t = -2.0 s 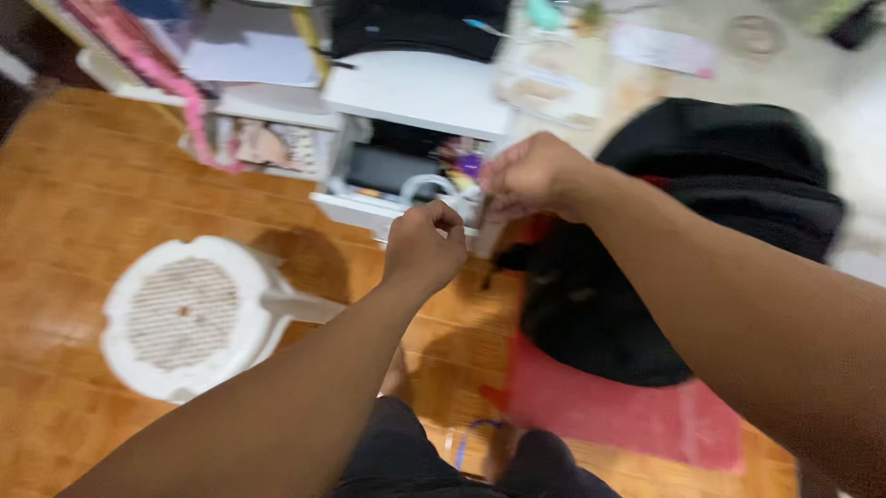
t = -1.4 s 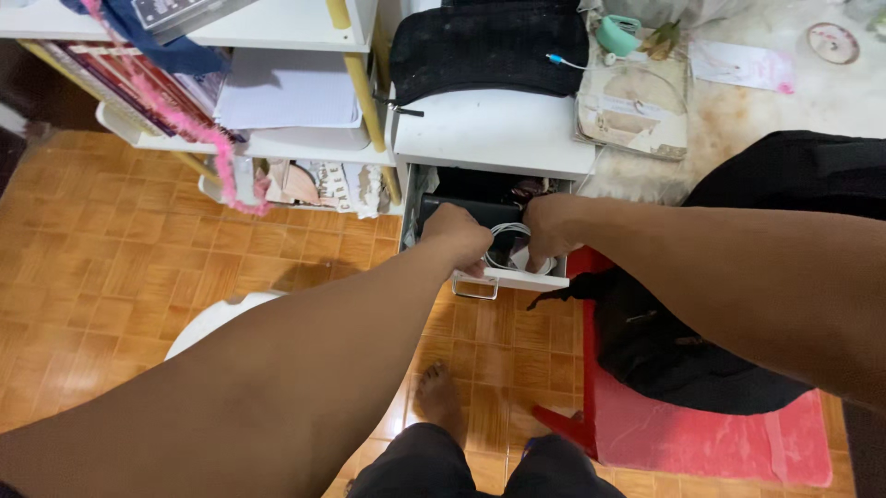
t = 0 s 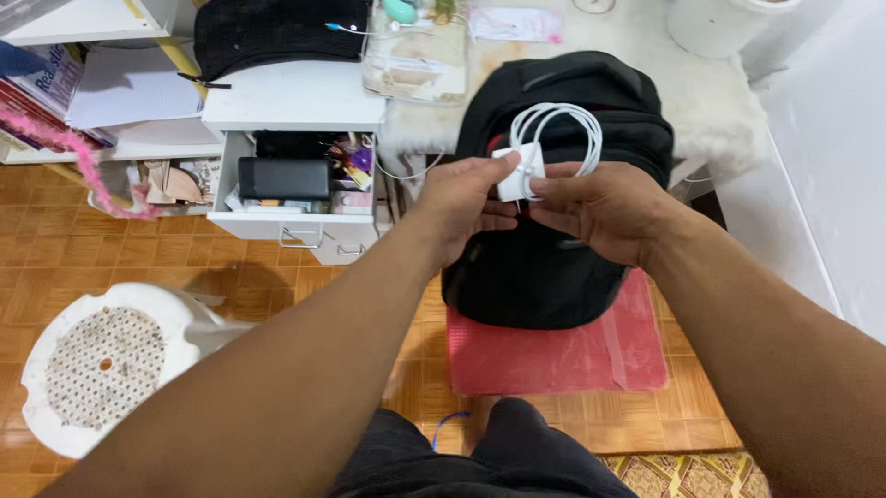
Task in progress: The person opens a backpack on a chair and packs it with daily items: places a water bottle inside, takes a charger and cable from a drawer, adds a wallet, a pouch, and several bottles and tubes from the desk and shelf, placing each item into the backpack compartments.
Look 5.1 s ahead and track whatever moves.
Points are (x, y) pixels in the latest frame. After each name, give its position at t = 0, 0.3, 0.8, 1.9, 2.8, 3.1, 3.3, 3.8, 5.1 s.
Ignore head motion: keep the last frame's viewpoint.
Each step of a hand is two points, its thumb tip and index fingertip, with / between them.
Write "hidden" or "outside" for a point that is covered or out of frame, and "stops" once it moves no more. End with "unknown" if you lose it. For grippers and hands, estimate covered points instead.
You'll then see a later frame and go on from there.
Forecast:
white charger with coiled cable: (543, 152) (608, 195) (616, 175) hidden hidden hidden hidden hidden hidden
black power bank: (285, 178) (285, 178) (285, 178) (285, 178) (285, 178) (285, 178) (285, 178) (296, 180) (268, 165)
black backpack with red lining: (556, 194) (556, 194) (565, 191) (575, 187) (571, 196) (561, 202) stops
left hand: (515, 157)/(517, 175) (576, 200)/(577, 215) (553, 245)/(546, 229) (554, 248)/(555, 237) (550, 243)/(547, 232) (438, 225)/(447, 224) (363, 208)/(366, 213) (271, 200)/(277, 205) (246, 111)/(285, 156)
right hand: (541, 181)/(529, 179) (601, 216)/(588, 220) (614, 205)/(606, 189) (531, 245)/(531, 253) (558, 159)/(564, 181) (445, 148)/(437, 151) (368, 178)/(363, 175) (321, 198)/(312, 164) (296, 159)/(245, 194)

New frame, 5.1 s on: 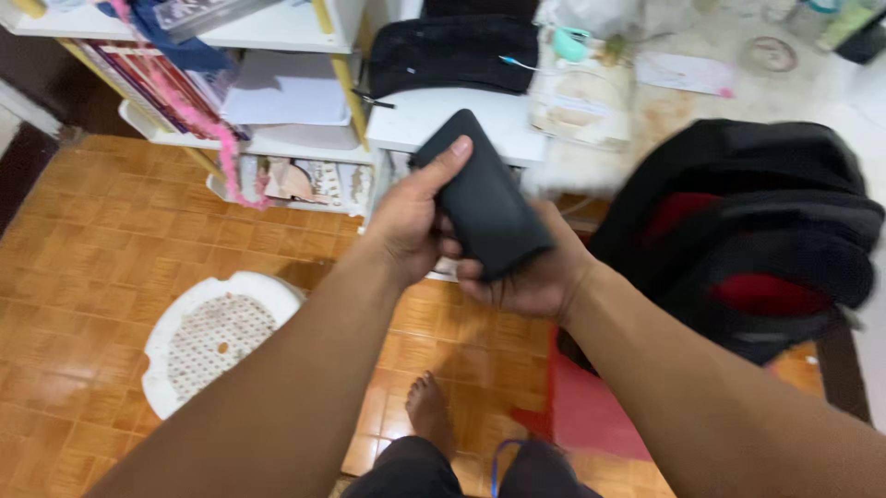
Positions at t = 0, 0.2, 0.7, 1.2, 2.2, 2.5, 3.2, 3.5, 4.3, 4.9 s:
black power bank: (482, 196) (501, 213) (593, 276) (881, 327) (803, 265) (726, 277) hidden hidden hidden hidden
black backpack with red lining: (727, 249) (727, 249) (727, 249) (710, 255) (702, 250) (699, 250) (706, 253) (709, 257) (703, 252) (700, 252)
left hand: (464, 138)/(480, 184) (486, 157)/(488, 175) (512, 209)/(573, 225) (778, 277)/(760, 276) (737, 351)/(724, 329) (737, 350)/(726, 342) (734, 353)/(721, 346) (741, 353)/(753, 327) (730, 342)/(721, 333) (726, 332)/(732, 323)
right hand: (497, 191)/(442, 220) (542, 179)/(475, 238) (633, 239)/(572, 303) outside/(805, 290) (785, 297)/(792, 254) (738, 303)/(710, 272) (702, 315)/(674, 300) (699, 319)/(673, 306) (699, 310)/(679, 300) (698, 301)/(681, 296)

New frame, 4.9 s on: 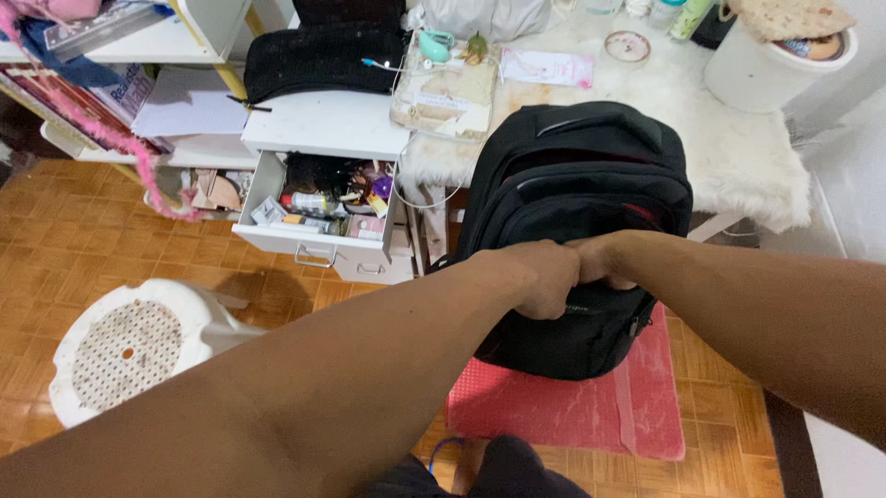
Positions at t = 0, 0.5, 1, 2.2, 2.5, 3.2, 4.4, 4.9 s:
clear bottle with orange cap: (307, 221) (307, 221) (307, 221) (307, 221) (307, 221) (307, 221) (289, 171) (221, 154)
left hand: (549, 306)/(565, 298) (549, 304)/(565, 292) (567, 302)/(573, 283) (449, 268)/(451, 265) (348, 254)/(350, 260) (263, 240)/(268, 248) (287, 194)/(299, 204) (219, 149)/(257, 155)
right hand: (553, 282)/(551, 280) (545, 268)/(535, 289) (547, 250)/(547, 271) (564, 229)/(558, 222) (431, 237)/(433, 234) (347, 233)/(348, 221) (338, 178)/(333, 185) (265, 183)/(272, 173)

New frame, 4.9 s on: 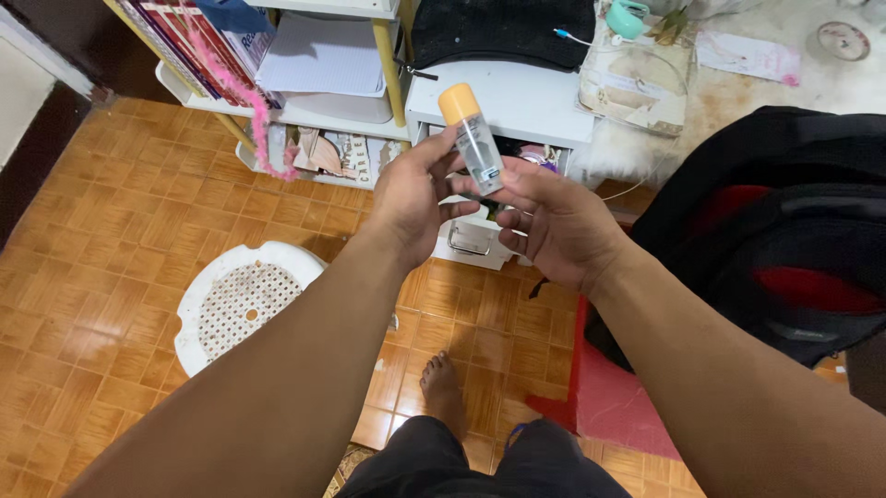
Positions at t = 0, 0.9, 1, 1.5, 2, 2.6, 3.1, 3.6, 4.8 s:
clear bottle with orange cap: (471, 138) (716, 276) (778, 289) (876, 280) hidden hidden hidden hidden hidden
small white dropper bottle: hidden (463, 207) (463, 207) (463, 207) (463, 207) (463, 207) (463, 207) (463, 207) (484, 148)
black backpack with red lining: (755, 249) (755, 249) (755, 249) (737, 251) (735, 247) (737, 250) (739, 264) stops
left hand: (448, 129)/(475, 138) (688, 251)/(695, 269) (754, 266)/(752, 285) (781, 314)/(776, 296) (771, 319)/(772, 313) (774, 326)/(770, 316) (679, 312)/(672, 306) (540, 269)/(539, 266) (432, 228)/(432, 232)
right hand: (513, 176)/(486, 160) (753, 259)/(732, 246) (793, 272)/(773, 257) (854, 283)/(857, 247) (739, 293)/(716, 278) (713, 293)/(706, 287) (756, 224)/(757, 245) (539, 225)/(536, 222) (504, 136)/(461, 141)

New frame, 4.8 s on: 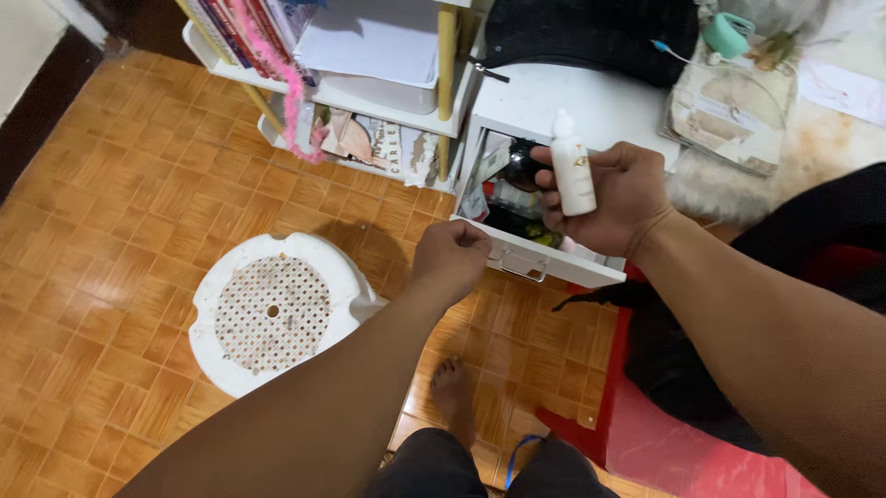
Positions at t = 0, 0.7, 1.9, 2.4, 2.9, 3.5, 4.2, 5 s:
small white dropper bottle: (572, 166) (613, 229) outside outside hidden hidden hidden hidden
black backpack with red lining: (775, 311) (775, 311) (776, 283) (790, 284) (789, 284) (810, 294) (816, 301) (816, 301)
left hand: (487, 243)/(486, 247) (507, 259)/(511, 266) outside/(881, 359) outside outside outside (554, 272)/(552, 224) (490, 258)/(532, 150)
right hand: (595, 154)/(537, 152) (638, 231)/(585, 191) outside outside outside (875, 354)/(875, 358) (637, 279)/(636, 232) (571, 288)/(584, 171)

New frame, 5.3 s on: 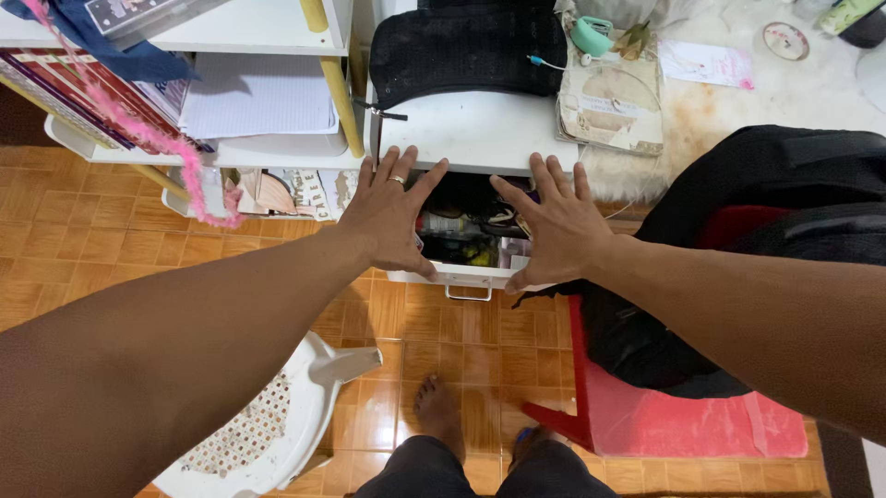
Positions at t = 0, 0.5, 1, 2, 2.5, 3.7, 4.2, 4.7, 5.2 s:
white drawer of toiletries: (471, 235) (471, 225) (471, 204) (469, 173) stops
white drawer of accessories: (455, 270) (455, 270) (455, 270) (455, 270) (455, 270) (456, 229) (449, 233) (464, 248) (464, 248)
left hand: (430, 285)/(444, 164) (434, 268)/(440, 156) (436, 214)/(426, 152) (398, 193)/(400, 207) (400, 181)/(417, 207) (412, 234)/(429, 255) (408, 239)/(421, 267) (418, 262)/(415, 272) (439, 237)/(431, 234)
right hand: (512, 297)/(497, 180) (507, 279)/(502, 177) (508, 224)/(523, 166) (484, 220)/(480, 229) (511, 195)/(481, 216) (480, 242)/(457, 266) (478, 255)/(461, 280) (475, 246)/(480, 256) (470, 243)/(476, 247)

